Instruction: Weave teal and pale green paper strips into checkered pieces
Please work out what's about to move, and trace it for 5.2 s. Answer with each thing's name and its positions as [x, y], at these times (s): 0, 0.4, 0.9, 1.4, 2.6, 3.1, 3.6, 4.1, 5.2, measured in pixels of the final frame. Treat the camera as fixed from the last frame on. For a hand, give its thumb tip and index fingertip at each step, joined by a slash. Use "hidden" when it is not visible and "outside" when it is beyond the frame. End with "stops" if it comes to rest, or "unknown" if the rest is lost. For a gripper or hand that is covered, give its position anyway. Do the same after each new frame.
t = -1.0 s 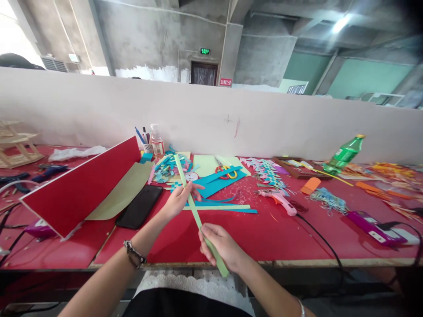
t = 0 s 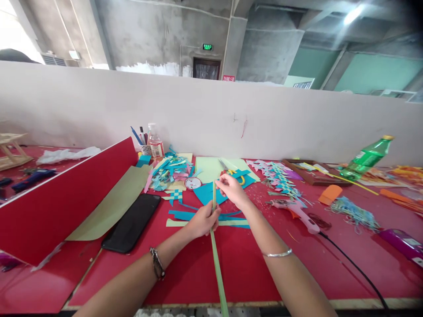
pale green paper strip: [214, 245] [215, 253] [211, 254] [212, 255] [230, 256] [229, 256] [223, 256] [211, 258] [200, 254]
left hand: [223, 208]/[220, 213] [223, 214]/[219, 217] [219, 209]/[216, 214] [218, 205]/[214, 208] [211, 198]/[206, 211] [209, 196]/[205, 208] [213, 201]/[209, 212] [213, 199]/[211, 210] [211, 199]/[216, 215]
right hand: [215, 180]/[221, 183] [215, 186]/[218, 189] [217, 192]/[219, 195] [215, 197]/[218, 202] [211, 200]/[215, 208] [212, 199]/[217, 209] [213, 197]/[216, 208] [215, 195]/[218, 206] [211, 198]/[214, 210]

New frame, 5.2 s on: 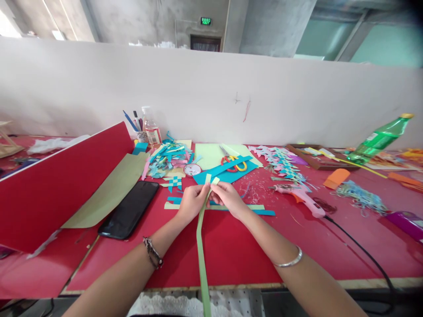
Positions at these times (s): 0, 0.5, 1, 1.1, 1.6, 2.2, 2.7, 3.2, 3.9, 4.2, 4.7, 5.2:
pale green paper strip: [200, 240] [202, 237] [206, 235] [204, 235] [207, 233] [203, 229] [206, 226] [204, 221] [209, 220] [208, 219] [207, 214] [208, 209]

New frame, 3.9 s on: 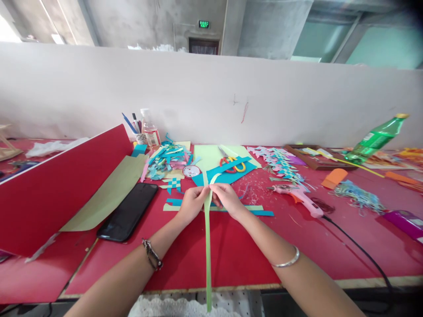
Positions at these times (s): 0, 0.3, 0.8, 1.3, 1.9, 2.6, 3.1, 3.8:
pale green paper strip: [208, 222] [207, 220] [205, 215] [207, 211] [211, 207] [210, 204] [208, 198] [209, 194]

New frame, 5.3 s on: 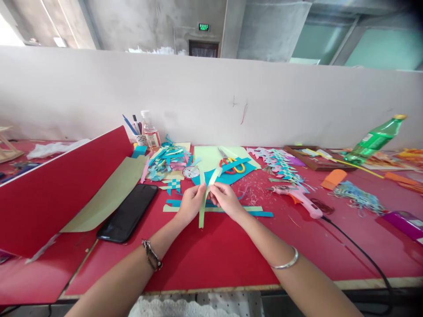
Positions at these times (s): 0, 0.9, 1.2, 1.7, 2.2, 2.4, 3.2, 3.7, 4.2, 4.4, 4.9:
pale green paper strip: [203, 185] [207, 183] [203, 179] [204, 176] [206, 177] [202, 170] [195, 165] [195, 163] [202, 164] [204, 166] [225, 189]
narrow pale green paper strip: hidden hidden hidden hidden hidden hidden [219, 179] [219, 173] [246, 175] [257, 206] [257, 206]
left hand: [206, 184]/[209, 198] [210, 186]/[211, 202] [207, 185]/[208, 200] [207, 185]/[205, 200] [207, 185]/[207, 201] [206, 183]/[206, 200] [202, 181]/[205, 198] [204, 184]/[201, 197] [208, 186]/[208, 197] [207, 187]/[211, 195] [219, 203]/[219, 205]
right hand: [210, 186]/[213, 197] [213, 182]/[215, 195] [210, 185]/[213, 198] [209, 187]/[213, 198] [208, 187]/[212, 199] [210, 186]/[214, 198] [211, 185]/[214, 198] [209, 189]/[214, 199] [231, 174]/[234, 189] [220, 181]/[219, 181] [221, 179]/[214, 175]

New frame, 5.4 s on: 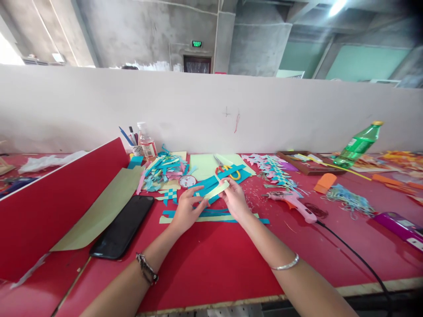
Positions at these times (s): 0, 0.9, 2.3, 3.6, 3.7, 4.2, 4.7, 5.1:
pale green paper strip: [217, 189] [218, 186] [225, 182] [226, 186] [226, 185] [225, 185] [212, 187] [212, 187]
left hand: [207, 200]/[210, 206] [206, 198]/[208, 207] [206, 197]/[207, 203] [205, 197]/[206, 202] [205, 197]/[206, 202] [205, 196]/[207, 204] [199, 193]/[201, 200] [199, 194]/[199, 201]
right hand: [222, 181]/[222, 182] [216, 186]/[213, 185] [214, 189]/[210, 193] [214, 189]/[212, 191] [214, 189]/[213, 190] [214, 189]/[214, 191] [223, 181]/[223, 186] [227, 179]/[228, 175]

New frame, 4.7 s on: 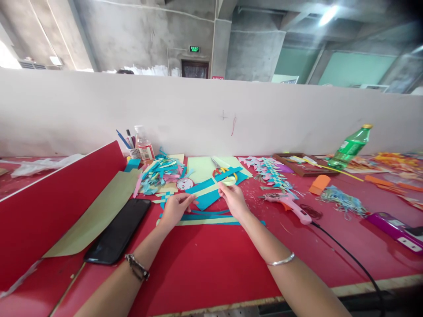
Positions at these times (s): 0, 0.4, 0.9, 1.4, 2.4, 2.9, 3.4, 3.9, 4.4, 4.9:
pale green paper strip: [209, 189] [208, 190] [206, 190] [205, 189] [199, 202] [199, 197] [199, 191] [202, 186] [203, 192] [199, 199]
left hand: [196, 195]/[198, 203] [195, 197]/[196, 204] [190, 194]/[190, 203] [186, 191]/[186, 198] [196, 200]/[198, 208] [192, 196]/[192, 205] [186, 191]/[187, 200] [182, 188]/[184, 195] [192, 197]/[193, 201] [193, 197]/[196, 205]
right hand: [220, 184]/[220, 188] [223, 181]/[224, 178] [225, 181]/[225, 181] [225, 181]/[225, 182] [204, 201]/[205, 207] [206, 198]/[206, 201] [214, 189]/[213, 191] [224, 180]/[220, 190] [218, 187]/[214, 178] [205, 199]/[206, 203]

